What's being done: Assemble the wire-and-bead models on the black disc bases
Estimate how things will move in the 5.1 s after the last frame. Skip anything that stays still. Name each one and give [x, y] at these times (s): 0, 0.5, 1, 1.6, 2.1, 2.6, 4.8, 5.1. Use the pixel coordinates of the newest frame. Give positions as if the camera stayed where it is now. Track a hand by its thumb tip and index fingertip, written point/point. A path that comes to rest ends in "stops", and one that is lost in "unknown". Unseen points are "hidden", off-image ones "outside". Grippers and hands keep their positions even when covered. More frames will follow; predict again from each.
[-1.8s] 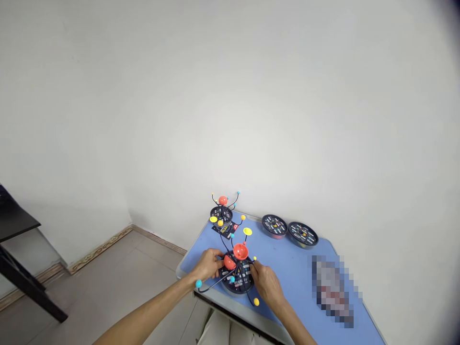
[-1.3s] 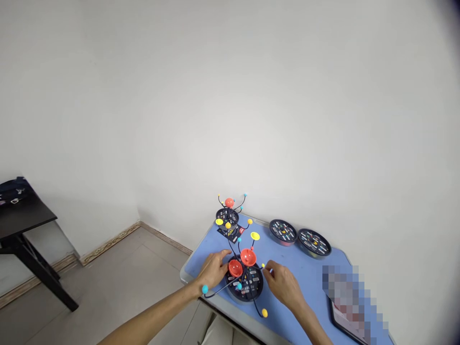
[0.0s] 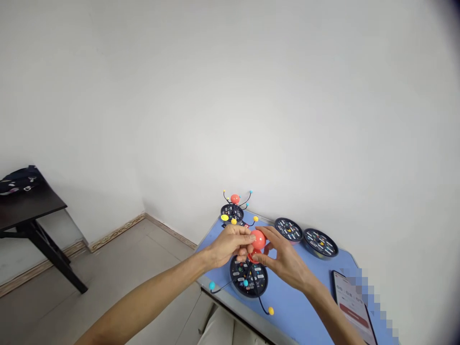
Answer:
red plastic hemisphere: [258, 240] [259, 249] [253, 252] [253, 251] [254, 251] [254, 252] [257, 252] [262, 254]
black printed disc base lid: [288, 229] [288, 229] [288, 229] [288, 229] [288, 229] [288, 229] [291, 248] [298, 252]
clear round tub of model parts: [287, 238] [287, 238] [287, 238] [287, 238] [287, 238] [287, 238] [289, 258] [294, 261]
left hand: [260, 236]/[253, 245] [249, 252]/[248, 242] [259, 270]/[251, 261] [258, 266]/[250, 262] [258, 265]/[248, 261] [258, 264]/[249, 262] [244, 266]/[237, 272] [248, 268]/[242, 274]
right hand: [253, 248]/[249, 230] [258, 250]/[254, 247] [256, 253]/[252, 258] [253, 253]/[253, 256] [252, 253]/[255, 255] [257, 256]/[256, 259] [292, 250]/[292, 250] [302, 257]/[298, 262]

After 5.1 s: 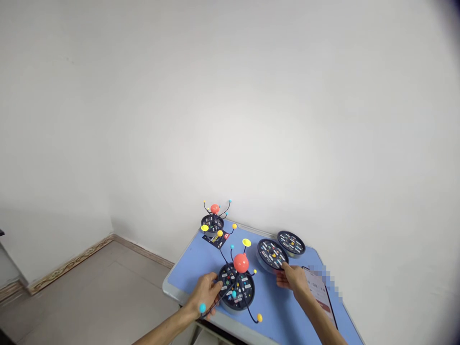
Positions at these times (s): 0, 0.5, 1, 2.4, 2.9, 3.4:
wire-and-bead solar system model: [236, 285] [248, 287] [262, 280] [252, 240] stops
red plastic hemisphere: [241, 262] [254, 265] [267, 259] [256, 225] stops
black printed disc base lid: [273, 255] [291, 251] [306, 254] [314, 260] [312, 258] [311, 258]
clear round tub of model parts: [271, 265] [289, 262] [303, 265] [310, 267] [308, 265] [306, 266]
left hand: [228, 278]/[223, 286] [239, 282]/[233, 289] [246, 273]/[247, 280] [239, 244]/[237, 244] [241, 254]/[239, 254] [240, 282]/[250, 271]
right hand: [277, 260]/[275, 266] [299, 264]/[298, 269] [312, 267]/[316, 273] [320, 272]/[325, 284] [318, 269]/[323, 281] [315, 271]/[320, 282]

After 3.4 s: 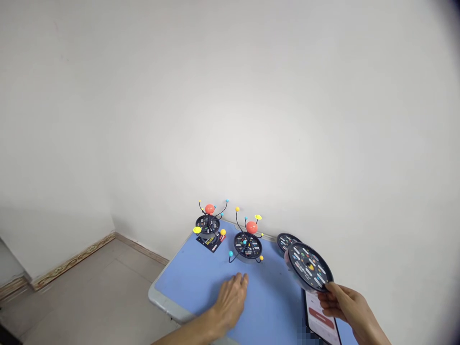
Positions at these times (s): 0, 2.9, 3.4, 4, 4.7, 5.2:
wire-and-bead solar system model: [248, 242] hidden hidden [243, 229] stops
red plastic hemisphere: [252, 226] hidden hidden [246, 214] stops
black printed disc base lid: [310, 266] [275, 289] [268, 290] [263, 291] [245, 285] [238, 286]
clear round tub of model parts: [305, 275] [272, 298] [266, 299] [261, 301] [243, 294] [237, 294]
right hand: [315, 282]/[321, 294] [286, 301]/[294, 315] [280, 302]/[284, 315] [278, 304]/[280, 315] [253, 298]/[260, 320] [233, 315]/[240, 266]

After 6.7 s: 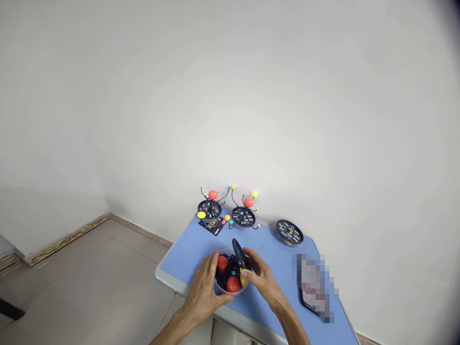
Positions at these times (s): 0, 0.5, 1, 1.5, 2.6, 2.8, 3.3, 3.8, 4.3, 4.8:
black printed disc base lid: [241, 257] [247, 253] [259, 263] [251, 270] stops
clear round tub of model parts: [230, 274] [224, 272] [217, 271] [214, 270] [209, 272] [212, 267] stops
black center post: hidden hidden hidden hidden hidden [218, 266] [229, 291] [228, 299] [266, 298] [261, 261]
left hand: [223, 295]/[219, 251] [217, 294]/[214, 255] [210, 293]/[207, 257] [207, 292]/[205, 254] [207, 291]/[202, 253] [207, 288]/[201, 251] [204, 282]/[211, 260] [225, 304]/[232, 308] [255, 307]/[262, 307] [254, 294]/[247, 265]
right hand: [242, 268]/[240, 249] [258, 256]/[244, 249] [263, 269]/[256, 260] [247, 287]/[247, 267] [216, 260]/[210, 270] [219, 258]/[216, 266] [229, 288]/[225, 300] [245, 311]/[233, 316] [262, 300]/[258, 306] [255, 259]/[261, 267]

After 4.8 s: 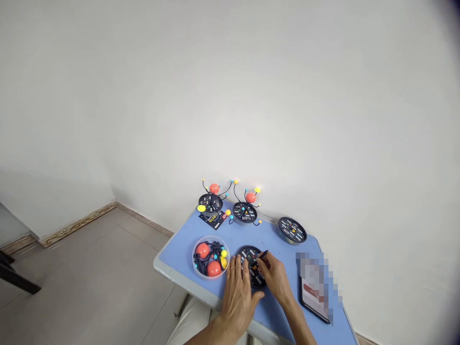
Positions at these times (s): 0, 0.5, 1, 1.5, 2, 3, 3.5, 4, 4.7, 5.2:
left hand: [252, 289]/[246, 260] [251, 283]/[245, 259] [252, 283]/[245, 260] [249, 284]/[245, 261] [250, 285]/[245, 262] [245, 280]/[244, 262] [250, 284]/[247, 261] [211, 284]/[217, 265] [205, 272]/[197, 249] [202, 273]/[193, 249]
right hand: [254, 255]/[259, 264] [254, 261]/[252, 263] [255, 255]/[255, 259] [254, 259]/[253, 263] [253, 259]/[253, 266] [253, 260]/[253, 263] [254, 261]/[253, 265] [234, 255]/[231, 264] [206, 249]/[210, 249] [220, 240]/[220, 250]

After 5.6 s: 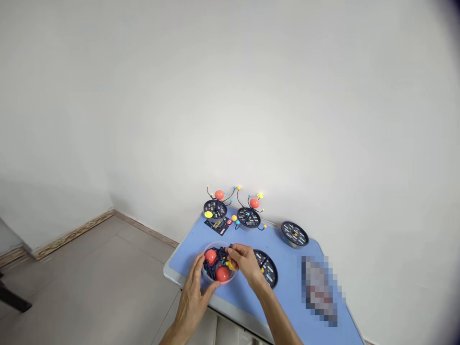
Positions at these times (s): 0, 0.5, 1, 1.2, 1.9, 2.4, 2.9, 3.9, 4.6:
black wire arm: [229, 254] [222, 257] [227, 253] [231, 251] [228, 254] [229, 253] [239, 255] [255, 271] [254, 286]
black wire arm: hidden hidden hidden hidden hidden hidden hidden [223, 244] [239, 290]
left hand: [214, 277]/[203, 254] [214, 276]/[204, 253] [214, 277]/[204, 254] [213, 277]/[204, 255] [214, 278]/[204, 255] [213, 278]/[205, 255] [199, 256]/[205, 250] [219, 251]/[222, 260] [245, 289]/[239, 297]
right hand: [226, 246]/[230, 258] [220, 252]/[221, 258] [225, 247]/[227, 255] [228, 247]/[226, 250] [224, 247]/[224, 251] [228, 245]/[228, 252] [237, 244]/[240, 257] [256, 261]/[251, 267] [251, 283]/[248, 285]

